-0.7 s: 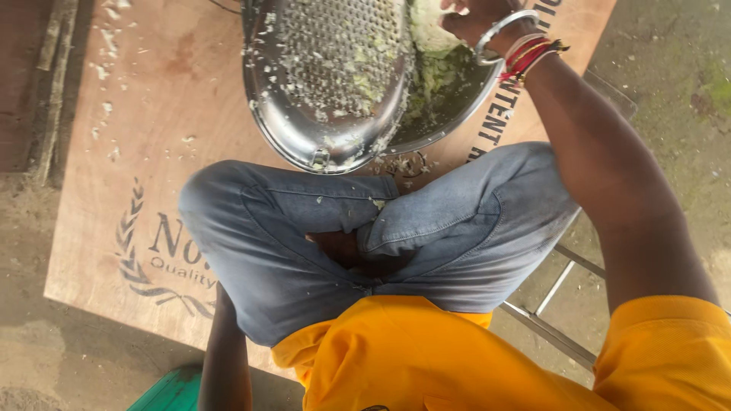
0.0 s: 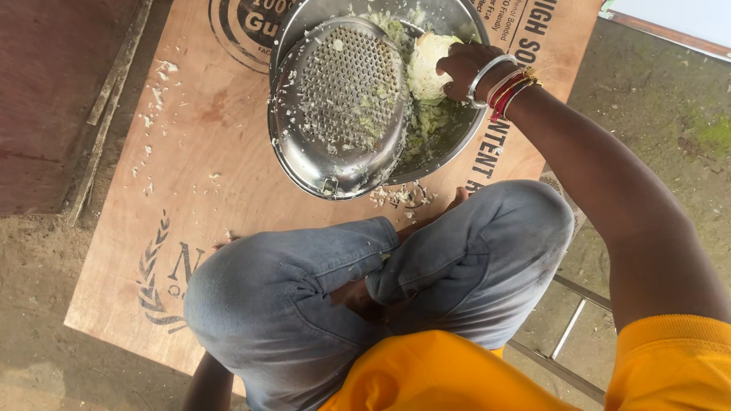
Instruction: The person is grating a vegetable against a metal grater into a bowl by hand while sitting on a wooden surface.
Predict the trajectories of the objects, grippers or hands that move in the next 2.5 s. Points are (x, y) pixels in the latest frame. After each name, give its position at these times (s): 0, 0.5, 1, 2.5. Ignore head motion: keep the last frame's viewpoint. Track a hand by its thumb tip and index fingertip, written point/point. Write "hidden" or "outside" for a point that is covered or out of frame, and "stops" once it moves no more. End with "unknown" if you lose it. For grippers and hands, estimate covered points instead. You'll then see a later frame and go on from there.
pale cabbage chunk: (432, 65) (442, 52) (439, 68) (448, 64)
oval metal grater: (340, 103) (340, 103) (340, 103) (368, 121)
steel bowl with grated cabbage: (388, 82) (388, 82) (388, 82) (409, 31)
left hand: (367, 205)/(369, 209) (412, 174)/(416, 180) (254, 253)/(236, 224) (305, 92)/(295, 70)
right hand: (449, 90)/(446, 70) (452, 108)/(434, 62) (461, 90)/(452, 40) (462, 74)/(452, 35)

